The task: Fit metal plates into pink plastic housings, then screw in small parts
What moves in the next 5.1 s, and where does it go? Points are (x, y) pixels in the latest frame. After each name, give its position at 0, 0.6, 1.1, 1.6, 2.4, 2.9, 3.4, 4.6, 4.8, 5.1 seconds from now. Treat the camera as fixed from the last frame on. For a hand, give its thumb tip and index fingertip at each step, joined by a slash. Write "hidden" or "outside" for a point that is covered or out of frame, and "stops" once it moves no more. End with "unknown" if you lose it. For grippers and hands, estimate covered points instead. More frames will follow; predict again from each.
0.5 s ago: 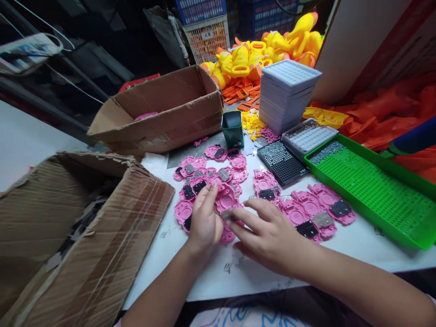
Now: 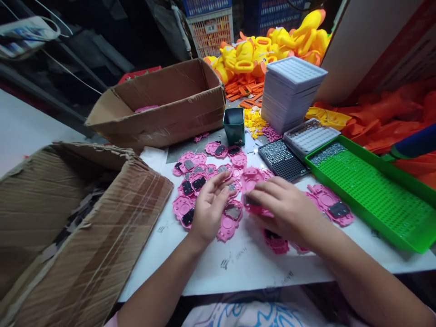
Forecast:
pink plastic housing with grey plate: (255, 195) (265, 182) (266, 179) stops
pink plastic housing with grey plate: (230, 221) (230, 221) (230, 221) (230, 221) (230, 221) (233, 224) (228, 193) (235, 191) (235, 192) (234, 195)
left hand: (228, 188)/(228, 176) (239, 198)/(242, 194) (270, 237)/(259, 235) (271, 241)/(263, 238) (238, 203)/(232, 195) (233, 213)/(231, 215) (225, 192)/(218, 185) (237, 194)/(217, 185) (238, 195)/(218, 187) (235, 200)/(221, 191)
right hand: (253, 211)/(248, 200) (259, 195)/(265, 188) (262, 189)/(268, 184) (260, 188)/(265, 185) (263, 184)/(265, 181) (285, 147)/(282, 147) unknown

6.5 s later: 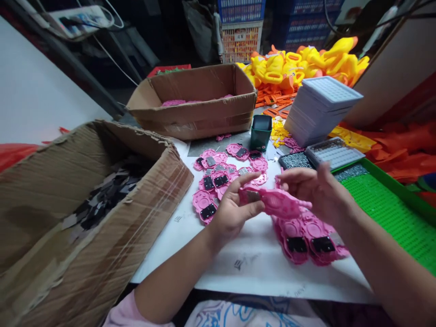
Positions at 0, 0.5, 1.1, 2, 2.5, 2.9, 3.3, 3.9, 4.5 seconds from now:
pink plastic housing with grey plate: (269, 200) (257, 195) (248, 201) (264, 204) (276, 220) (274, 221) (273, 224) (270, 226) (266, 221)
left hand: (267, 202)/(259, 179) (247, 204)/(243, 187) (257, 204)/(256, 186) (265, 196)/(265, 176) (273, 200)/(279, 194) (277, 203)/(283, 206) (276, 205)/(280, 212) (275, 205)/(273, 212) (275, 206)/(274, 190)
right hand: (308, 168)/(275, 180) (220, 148)/(217, 145) (231, 145)/(234, 144) (289, 209)/(280, 204) (286, 209)/(283, 205) (285, 216)/(281, 208) (281, 221)/(285, 214) (279, 230)/(282, 213) (320, 193)/(315, 188)

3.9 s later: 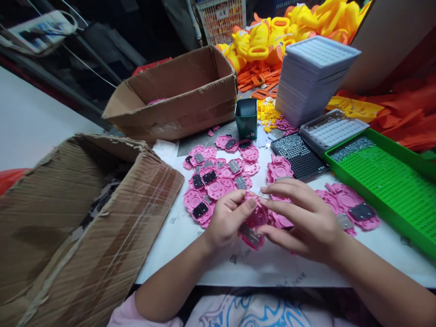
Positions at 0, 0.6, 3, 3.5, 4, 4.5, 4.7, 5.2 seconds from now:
pink plastic housing with grey plate: (253, 223) (253, 216) (261, 234) stops
pink plastic housing with black plate: (215, 183) (215, 183) hidden (243, 186) (242, 189) (242, 187) (243, 189) (245, 192)
left hand: (256, 200)/(257, 207) (261, 199)/(261, 182) unknown
right hand: (262, 226)/(262, 209) (303, 181)/(296, 176) (265, 186)/(262, 182) (269, 182)/(263, 181) (269, 180)/(262, 174) (270, 181)/(273, 178) (267, 182)/(270, 179) (267, 186)/(263, 190)

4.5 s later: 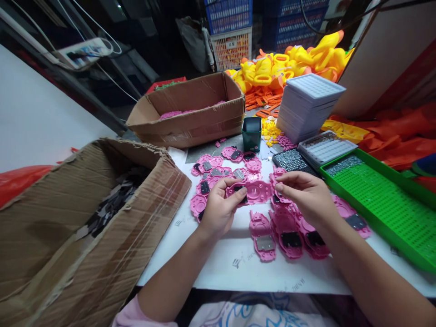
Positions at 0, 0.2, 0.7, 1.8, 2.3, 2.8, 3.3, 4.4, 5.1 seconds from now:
pink plastic housing with black plate: (249, 192) (250, 193) (251, 196) (248, 201) (231, 187) (246, 201) (262, 211) (255, 217) (246, 220)
left hand: (248, 189)/(240, 182) (249, 190)/(240, 184) (252, 196)/(243, 188) (237, 202)/(257, 199) (212, 182)/(240, 165) (234, 188)/(250, 169) (251, 194)/(263, 187) (249, 199)/(257, 202) (247, 195)/(248, 200)
right hand: (274, 186)/(276, 185) (271, 187)/(273, 186) (271, 191)/(267, 195) (231, 155)/(237, 162) (214, 151)/(217, 150) (258, 170)/(261, 166) (270, 197)/(267, 191) (262, 211)/(267, 214) (270, 208)/(269, 203)

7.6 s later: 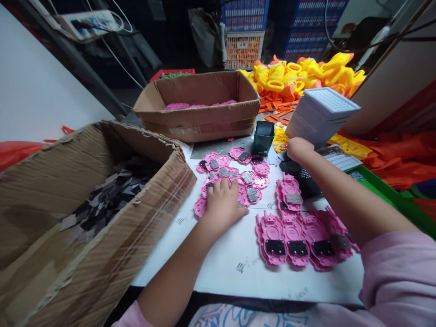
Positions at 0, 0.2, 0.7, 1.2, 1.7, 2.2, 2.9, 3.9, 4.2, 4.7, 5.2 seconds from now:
pink plastic housing with grey plate: (235, 195) (235, 192) (260, 199) (277, 219) (285, 224) (289, 224) (246, 212) (274, 225) (274, 225) (279, 229) (277, 233)
left hand: (247, 209)/(236, 183) (242, 202)/(239, 178) (274, 214)/(259, 180) (276, 227)/(281, 198) (274, 231)/(292, 213) (283, 238)/(302, 218) (271, 225)/(233, 196) (281, 208)/(276, 202) (276, 201)/(274, 197) (280, 208)/(280, 204) (277, 212)/(278, 215)
right hand: (287, 150)/(288, 149) (284, 146)/(284, 147) (298, 200)/(296, 195) (288, 201)/(289, 204) (291, 208)/(289, 216) (306, 209)/(292, 209) (222, 149)/(227, 143) (300, 212)/(296, 207) (290, 214)/(281, 209) (289, 216)/(287, 216) (284, 224)/(286, 217)

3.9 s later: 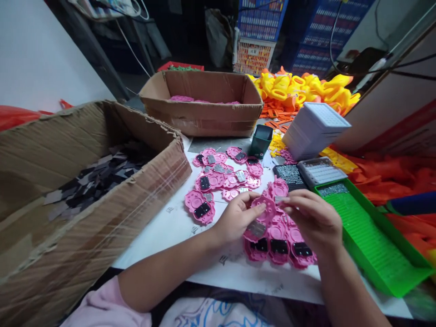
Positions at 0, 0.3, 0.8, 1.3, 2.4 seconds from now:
pink plastic housing with grey plate: (260, 219) (259, 219) (264, 223) (262, 226) (251, 228)
left hand: (268, 204)/(265, 200) (264, 198)/(264, 195) (268, 203)/(268, 200) (264, 207)/(264, 211) (266, 208)/(264, 210)
right hand: (285, 210)/(281, 204) (276, 211)/(268, 205) (275, 213)/(272, 212) (269, 219)/(271, 212) (283, 220)/(284, 212)

